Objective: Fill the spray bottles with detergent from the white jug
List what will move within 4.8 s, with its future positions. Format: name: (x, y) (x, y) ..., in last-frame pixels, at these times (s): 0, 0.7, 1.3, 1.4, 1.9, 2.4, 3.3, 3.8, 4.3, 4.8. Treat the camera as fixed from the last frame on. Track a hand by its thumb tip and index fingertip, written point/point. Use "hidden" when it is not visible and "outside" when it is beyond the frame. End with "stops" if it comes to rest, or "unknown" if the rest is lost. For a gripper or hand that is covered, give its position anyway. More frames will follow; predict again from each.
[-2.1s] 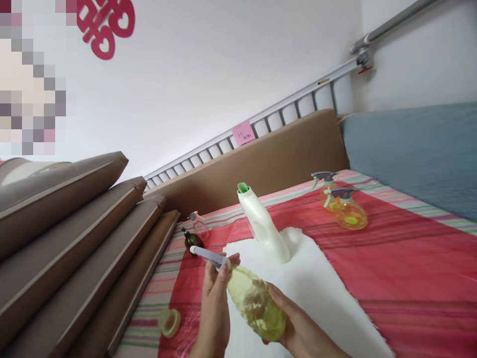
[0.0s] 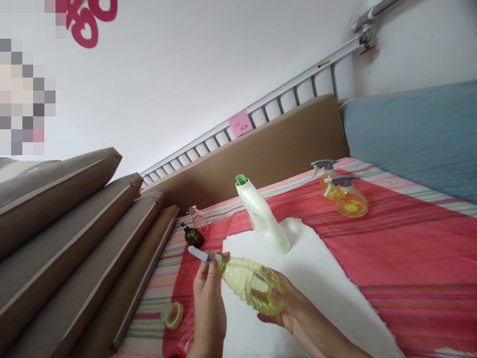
ribbed yellow spray bottle: (250, 283) (249, 285) (249, 287) (249, 283) (249, 289) (250, 286) (249, 284) (250, 284) (252, 292) (254, 294)
right hand: (271, 282)/(259, 270) (275, 272)/(258, 278) (276, 271)/(258, 282) (276, 271)/(261, 267) (274, 275)/(252, 293) (275, 271)/(255, 278) (276, 280)/(258, 272) (275, 286)/(258, 271) (275, 277)/(253, 291) (272, 280)/(250, 295)

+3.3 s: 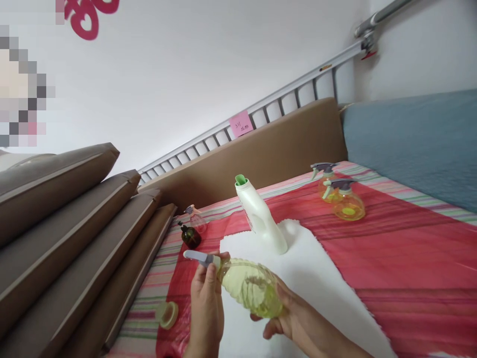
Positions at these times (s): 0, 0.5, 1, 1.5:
ribbed yellow spray bottle: (247, 285) (248, 285) (250, 293) (251, 295)
right hand: (274, 282)/(255, 273) (273, 288)/(256, 272) (272, 278)/(250, 292) (269, 281)/(247, 297)

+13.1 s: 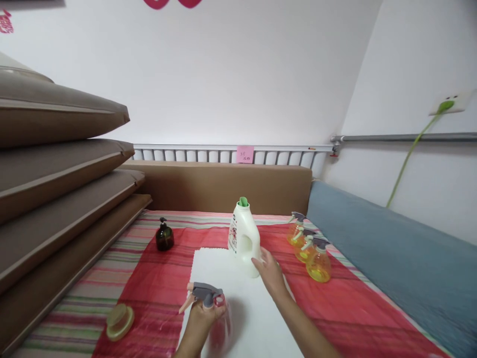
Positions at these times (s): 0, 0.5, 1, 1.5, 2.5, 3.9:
white detergent jug: (244, 240) (245, 240) (302, 313) (302, 344) (297, 343) (298, 345)
gray and pink spray head: (203, 293) (204, 287) (206, 290) (212, 286) (199, 277) (210, 284)
left hand: (224, 306)/(221, 299) (227, 304)/(223, 300) (226, 307)/(223, 300) (222, 301)/(221, 297) (204, 296)/(209, 289) (232, 322)/(226, 306)
right hand: (253, 257)/(256, 248) (247, 236)/(248, 236) (303, 293)/(308, 294) (311, 338)/(309, 329) (303, 331)/(303, 330) (309, 338)/(303, 319)

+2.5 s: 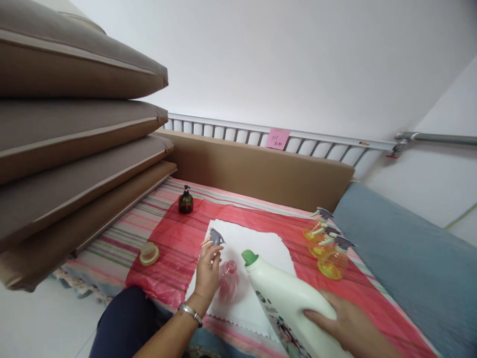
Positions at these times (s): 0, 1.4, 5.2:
gray and pink spray head: (215, 239) (225, 246) (225, 246)
left hand: (218, 254)/(223, 250) (240, 278)/(237, 266) (239, 277)/(237, 265)
right hand: (307, 304)/(306, 304) (315, 309)/(311, 295) unknown

